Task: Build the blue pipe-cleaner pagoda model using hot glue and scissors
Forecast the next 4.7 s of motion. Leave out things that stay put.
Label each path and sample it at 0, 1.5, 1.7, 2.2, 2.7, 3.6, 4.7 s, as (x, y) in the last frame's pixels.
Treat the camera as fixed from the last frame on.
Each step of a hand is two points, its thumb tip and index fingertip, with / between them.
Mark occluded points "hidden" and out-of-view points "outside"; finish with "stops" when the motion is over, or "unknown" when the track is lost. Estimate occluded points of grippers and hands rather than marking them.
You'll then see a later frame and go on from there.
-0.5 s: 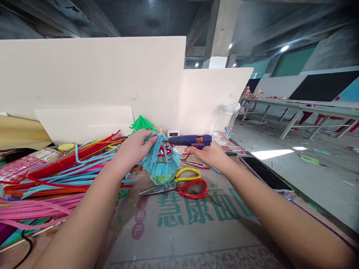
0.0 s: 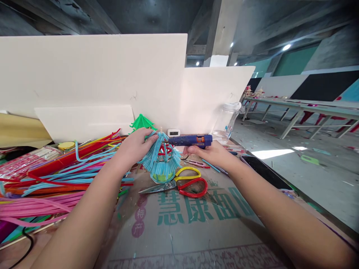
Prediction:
dark blue hot glue gun: (192, 140) (185, 153) (185, 152) (185, 154) (183, 160) (185, 156) (188, 148)
right hand: (186, 149)/(184, 150) (179, 163)/(183, 158) (178, 163)/(182, 157) (177, 165)/(185, 161) (177, 172)/(186, 162) (177, 164)/(190, 160) (178, 157)/(185, 151)

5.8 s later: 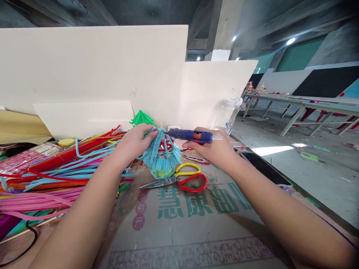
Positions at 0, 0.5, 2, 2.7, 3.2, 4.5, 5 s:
dark blue hot glue gun: (192, 136) (199, 127) (188, 152) (187, 154) (187, 155) stops
folded light blue pipe cleaner: (150, 132) (135, 117) (147, 134) stops
left hand: (158, 131)/(157, 137) (140, 115)/(144, 123) (155, 138)/(152, 139) (157, 137)/(152, 140) (157, 138)/(152, 139) (157, 137)/(151, 140) (156, 137)/(149, 141)
right hand: (182, 143)/(191, 142) (196, 130)/(197, 135) (182, 160)/(187, 155) (179, 164)/(186, 157) (178, 164)/(185, 154) (178, 164)/(185, 156) (179, 165)/(186, 158)

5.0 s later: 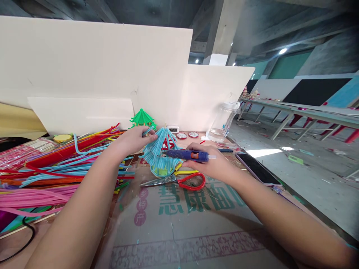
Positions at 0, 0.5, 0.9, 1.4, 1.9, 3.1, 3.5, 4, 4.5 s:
dark blue hot glue gun: (188, 155) (196, 133) (184, 136) (193, 135) stops
folded light blue pipe cleaner: (150, 131) (148, 132) (147, 134) (158, 134) (173, 138) (167, 145) (164, 146) stops
right hand: (182, 163)/(188, 157) (192, 137)/(193, 138) (182, 140)/(184, 138) (206, 126)/(204, 125) (176, 148)/(176, 154) (169, 159)/(171, 164) (165, 160)/(167, 164) (164, 158)/(166, 164) (161, 162)/(162, 169)

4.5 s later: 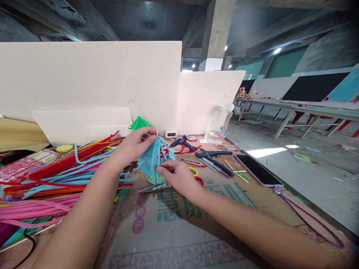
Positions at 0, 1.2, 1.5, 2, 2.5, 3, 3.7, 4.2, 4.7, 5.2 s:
left hand: (158, 136)/(158, 137) (160, 138)/(162, 139) (159, 138)/(161, 139) (160, 138)/(161, 138) (161, 138)/(163, 138) (162, 139)/(164, 138) (160, 138)/(162, 138) (156, 144)/(160, 133) (155, 153)/(160, 132) (156, 151)/(159, 131)
right hand: (157, 168)/(159, 174) (164, 152)/(161, 154) (167, 146)/(168, 148) (162, 150)/(163, 151) (161, 149)/(160, 150) (161, 149)/(160, 148) (161, 150)/(162, 153) (163, 154)/(161, 155) (162, 157)/(156, 156) (160, 157)/(160, 158)

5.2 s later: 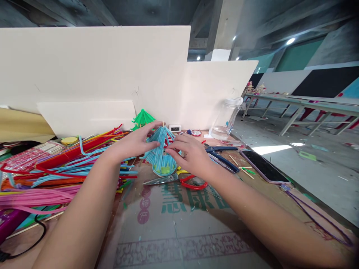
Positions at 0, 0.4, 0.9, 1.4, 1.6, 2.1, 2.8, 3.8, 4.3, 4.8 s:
red and yellow scissors: (179, 178) (179, 178) (179, 178) (179, 178) (179, 178) (179, 178) (179, 178) (179, 178) (179, 180) (215, 163)
left hand: (162, 144)/(165, 124) (163, 141)/(163, 124) (166, 145)/(163, 122) (165, 145)/(164, 122) (166, 143)/(164, 123) (167, 143)/(164, 122) (172, 145)/(171, 127) (167, 139)/(169, 125) stops
right hand: (166, 150)/(165, 151) (167, 150)/(165, 152) (166, 153)/(168, 159) (165, 154)/(167, 158) (165, 155)/(168, 159) (166, 154)/(167, 160) (174, 142)/(174, 149) (187, 165)/(181, 167) (192, 177)/(173, 173) (214, 177)/(203, 163)

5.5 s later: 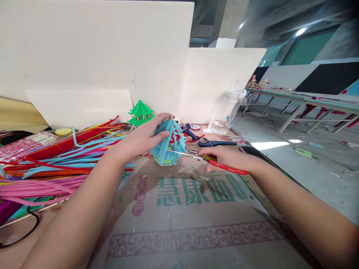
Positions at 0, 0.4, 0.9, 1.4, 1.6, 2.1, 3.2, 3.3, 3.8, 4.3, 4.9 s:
red and yellow scissors: (205, 158) (202, 159) (202, 160) (202, 161) (200, 160) (188, 175) stops
short light blue pipe cleaner: hidden hidden hidden hidden hidden hidden hidden hidden hidden (125, 113) (104, 114)
left hand: (169, 132)/(173, 117) (170, 133)/(174, 117) (170, 133)/(175, 118) (170, 133)/(174, 118) (169, 131)/(172, 116) (165, 129)/(167, 114) (135, 120)/(137, 118) (129, 132)/(132, 133) (118, 133)/(119, 131) (125, 114)/(128, 114) (99, 115)/(104, 115)
right hand: (203, 169)/(199, 161) (201, 170)/(197, 163) (199, 170)/(196, 163) (200, 170)/(193, 163) (199, 170)/(196, 166) (195, 178)/(182, 172) (161, 181)/(166, 182) (160, 182)/(165, 183) stops

